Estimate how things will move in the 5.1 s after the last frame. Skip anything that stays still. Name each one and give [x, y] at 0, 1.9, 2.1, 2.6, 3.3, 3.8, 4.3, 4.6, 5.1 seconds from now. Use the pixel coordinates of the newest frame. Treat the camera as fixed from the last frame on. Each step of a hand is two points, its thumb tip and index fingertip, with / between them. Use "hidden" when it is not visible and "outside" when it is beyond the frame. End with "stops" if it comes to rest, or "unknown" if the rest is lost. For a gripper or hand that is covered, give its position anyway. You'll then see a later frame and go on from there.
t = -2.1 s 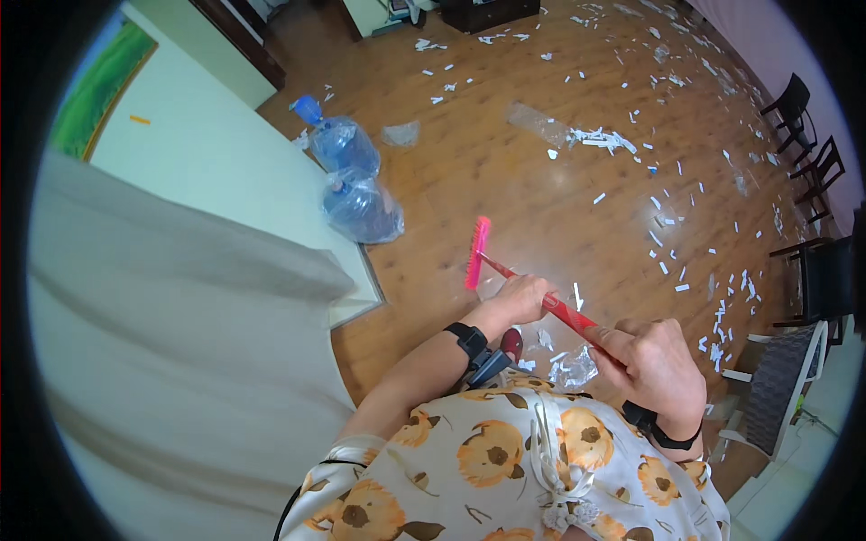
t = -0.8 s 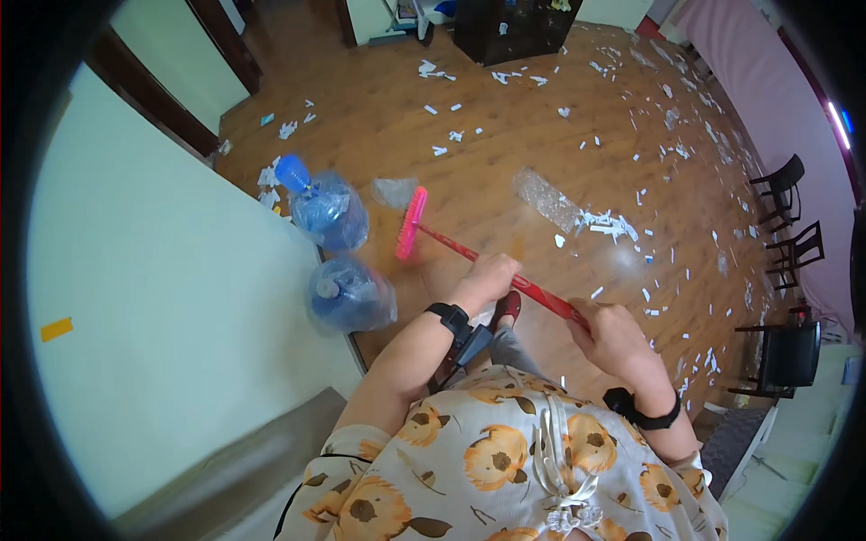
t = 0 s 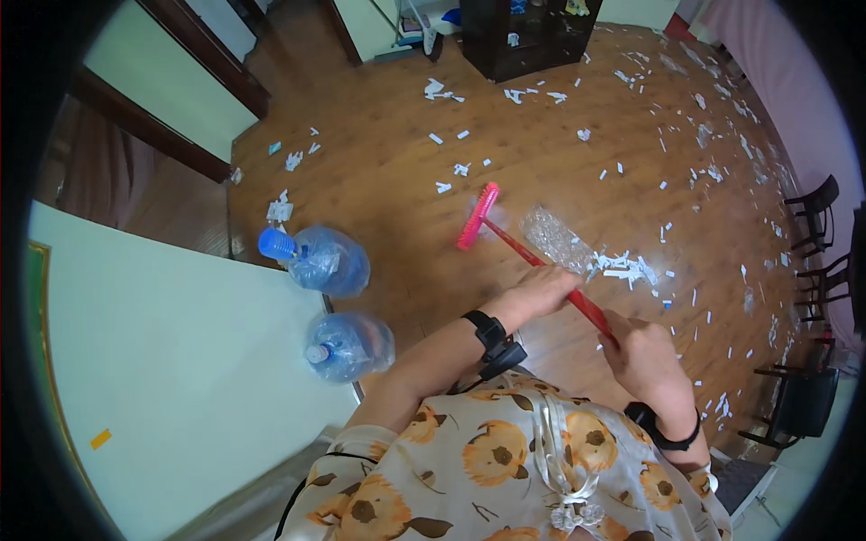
red broom with pink head: [530, 258] [323, 143] [277, 178] [269, 169] [271, 176] [331, 126] [387, 119] [333, 124] [261, 140]
white and yellow packet: hidden [263, 219] [263, 219] [254, 188] [286, 175] [384, 156] [454, 162] stops
flat silvery plastic pouch: hidden [277, 200] [277, 200] [277, 200] [284, 200] [417, 149] [485, 134] stops
left hand: [563, 295]/[573, 288] [385, 150]/[380, 151] [328, 175]/[326, 177] [316, 157]/[315, 151] [311, 177]/[312, 175] [393, 125]/[394, 123] [455, 132]/[450, 130] [389, 131]/[390, 130] [299, 142]/[300, 140]
right hand: [606, 339]/[611, 326] [394, 107]/[388, 105] [323, 134]/[324, 135] [291, 120]/[296, 120] [299, 149]/[306, 149] [383, 75]/[376, 73] [450, 83]/[447, 81] [388, 92]/[386, 89] [286, 108]/[292, 107]

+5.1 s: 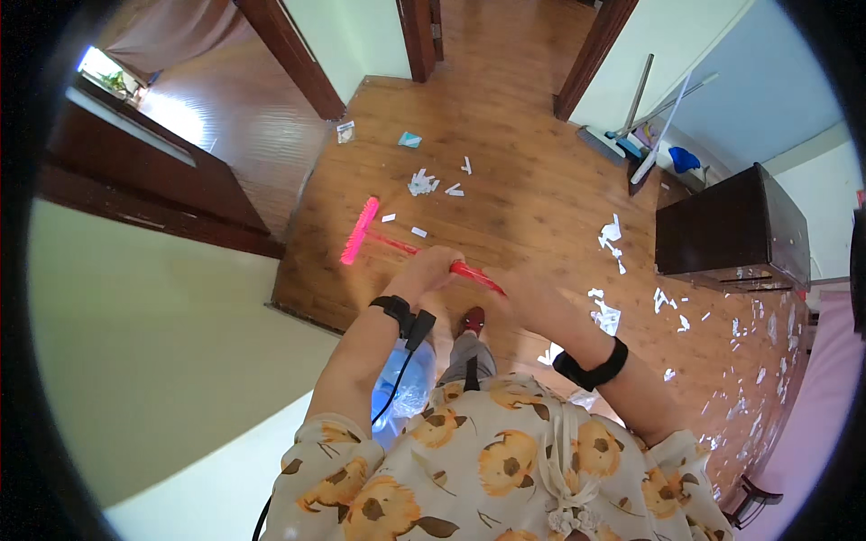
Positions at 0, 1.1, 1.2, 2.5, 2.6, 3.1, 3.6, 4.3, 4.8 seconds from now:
red broom with pink head: [411, 250] [617, 242] [611, 238] [463, 154] [434, 137] [365, 98] [453, 120] [478, 184] [551, 253]
small teal packet: [410, 139] [410, 139] [410, 139] [410, 139] [410, 139] [410, 139] [466, 158] [634, 276] [634, 276]
small clear crumpled wrapper: [345, 131] [345, 131] [345, 131] [345, 131] [345, 131] [350, 116] [455, 121] [628, 314] [628, 314]
left hand: [457, 273]/[459, 269] [589, 252]/[596, 262] [583, 251]/[591, 261] [475, 218]/[475, 210] [455, 196]/[455, 190] [377, 138]/[381, 137] [459, 190]/[462, 187] [466, 242]/[476, 242] [525, 257]/[542, 265]
right hand: [489, 293]/[495, 286] [637, 255]/[643, 249] [630, 249]/[636, 244] [546, 232]/[549, 230] [518, 192]/[519, 193] [393, 117]/[402, 116] [464, 143]/[486, 132] [510, 260]/[514, 264] [546, 282]/[578, 266]

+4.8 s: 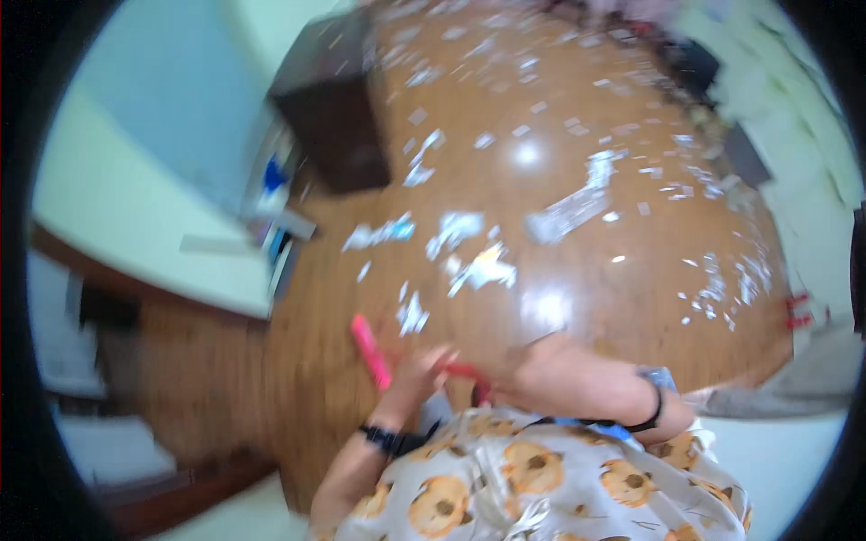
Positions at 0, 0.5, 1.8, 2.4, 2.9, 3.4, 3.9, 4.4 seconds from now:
red broom with pink head: [452, 368] [439, 356] [454, 402] [470, 354] [491, 312] [368, 344] [404, 227] [396, 237]
left hand: [449, 371]/[452, 352] [435, 361]/[443, 351] [452, 414]/[450, 406] [470, 366]/[474, 356] [491, 320]/[490, 309] [381, 360]/[380, 353] [423, 242]/[424, 228] [426, 278]/[431, 269]
right hand: [506, 397]/[479, 369] [473, 384]/[481, 357] [516, 405]/[503, 394] [521, 338]/[513, 333] [572, 319]/[557, 304] [389, 323]/[390, 321] [434, 245]/[428, 228] [433, 251]/[437, 242]

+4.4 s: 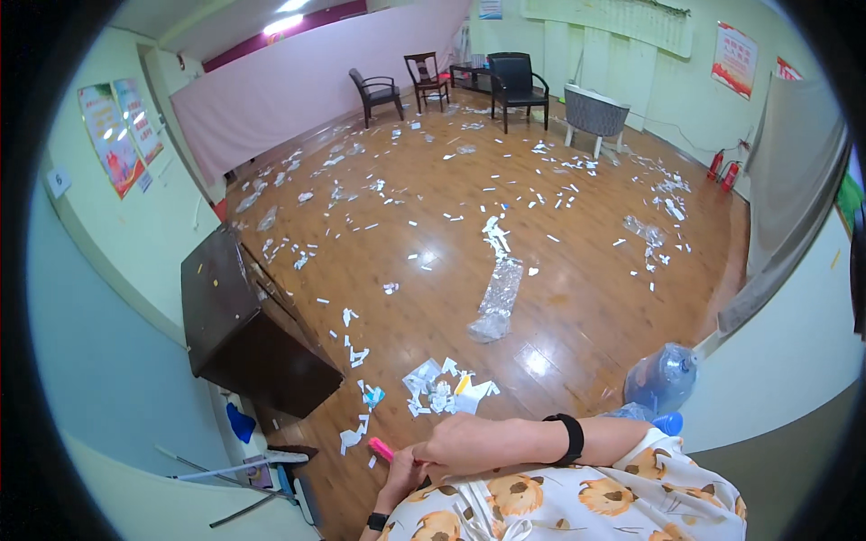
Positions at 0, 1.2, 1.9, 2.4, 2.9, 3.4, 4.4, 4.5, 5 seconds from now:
red broom with pink head: [394, 458] [406, 482] [362, 383] [379, 384] [389, 418] [468, 401] [476, 342] [461, 353] [353, 424]
small teal packet: [374, 396] [374, 396] [374, 396] [378, 382] [425, 304] stops
white and yellow packet: [465, 394] [465, 394] [465, 394] [465, 394] [465, 394] [465, 394] [494, 348] [482, 338] [483, 333]
flat silvery plastic pouch: [422, 375] [422, 375] [422, 375] [422, 375] [422, 375] [422, 375] [431, 333] [425, 340] [427, 339]
left hand: [437, 462]/[436, 452] [421, 491]/[418, 479] [415, 393]/[418, 378] [430, 396]/[437, 382] [439, 435]/[441, 421] [508, 398]/[505, 392] [517, 339]/[511, 339] [508, 349]/[505, 345] [410, 401]/[402, 398]
right hand: [434, 468]/[431, 457] [428, 468]/[430, 462] [434, 364]/[424, 352] [443, 370]/[438, 358] [474, 402]/[466, 390] [541, 352]/[539, 348] [566, 335]/[546, 322] [563, 336]/[545, 324] [452, 377]/[433, 369]

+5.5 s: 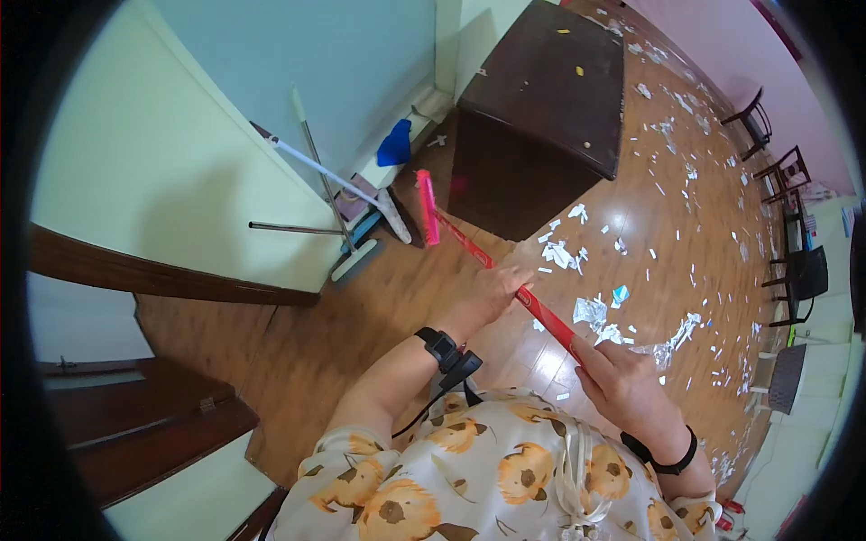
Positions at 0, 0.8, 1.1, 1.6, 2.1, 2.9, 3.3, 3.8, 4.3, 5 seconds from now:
red broom with pink head: [486, 261] [451, 165] [427, 110] [428, 98] [426, 91] [433, 118] [423, 152] [463, 252] [456, 254] [501, 315]
left hand: [530, 288]/[530, 278] [482, 211]/[480, 201] [445, 158]/[448, 147] [449, 130]/[451, 125] [457, 117]/[448, 121] [457, 155]/[456, 145] [458, 206]/[453, 197] [492, 299]/[492, 287] [471, 300]/[471, 293] [493, 390]/[497, 377]
right hand: [583, 373]/[581, 343] [499, 271]/[492, 251] [409, 178]/[410, 168] [413, 125]/[417, 110] [430, 99]/[427, 92] [425, 172]/[419, 151] [443, 232]/[428, 201] [487, 358]/[484, 330] [463, 391]/[460, 373] [471, 481]/[488, 442]

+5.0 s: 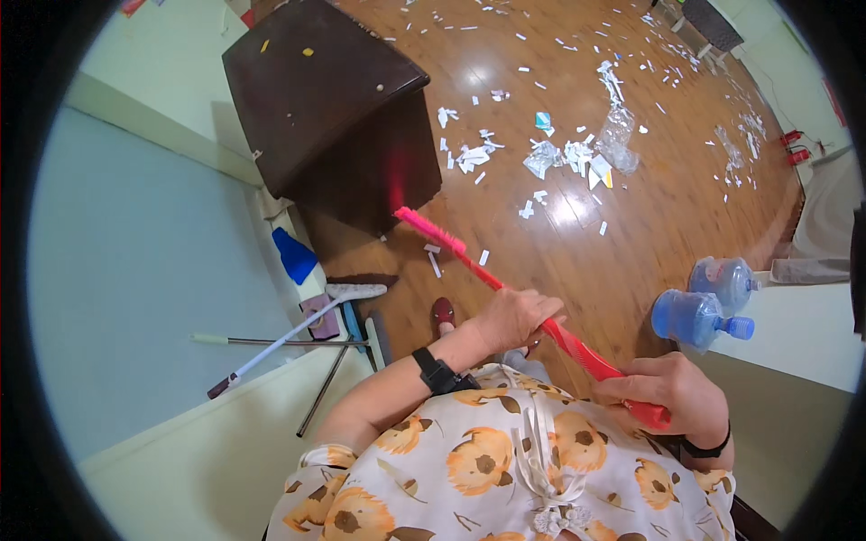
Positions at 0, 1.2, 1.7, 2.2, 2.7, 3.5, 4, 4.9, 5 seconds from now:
red broom with pink head: [495, 284] [619, 233] [617, 165] [668, 201] [698, 150] [582, 50] [549, 39] [565, 41] [573, 36]
left hand: [560, 323]/[551, 313] [596, 249]/[601, 239] [636, 191]/[638, 179] [645, 222]/[650, 213] [668, 162]/[675, 153] [580, 73]/[580, 63] [547, 63]/[550, 57] [599, 72]/[598, 64] [604, 66]/[604, 59]
right hand: [623, 416]/[601, 387] [692, 243]/[679, 228] [708, 167]/[698, 161] [724, 195]/[715, 189] [752, 165]/[745, 151] [638, 42]/[623, 33] [588, 12]/[580, 14] [649, 41]/[638, 32] [661, 47]/[647, 33]

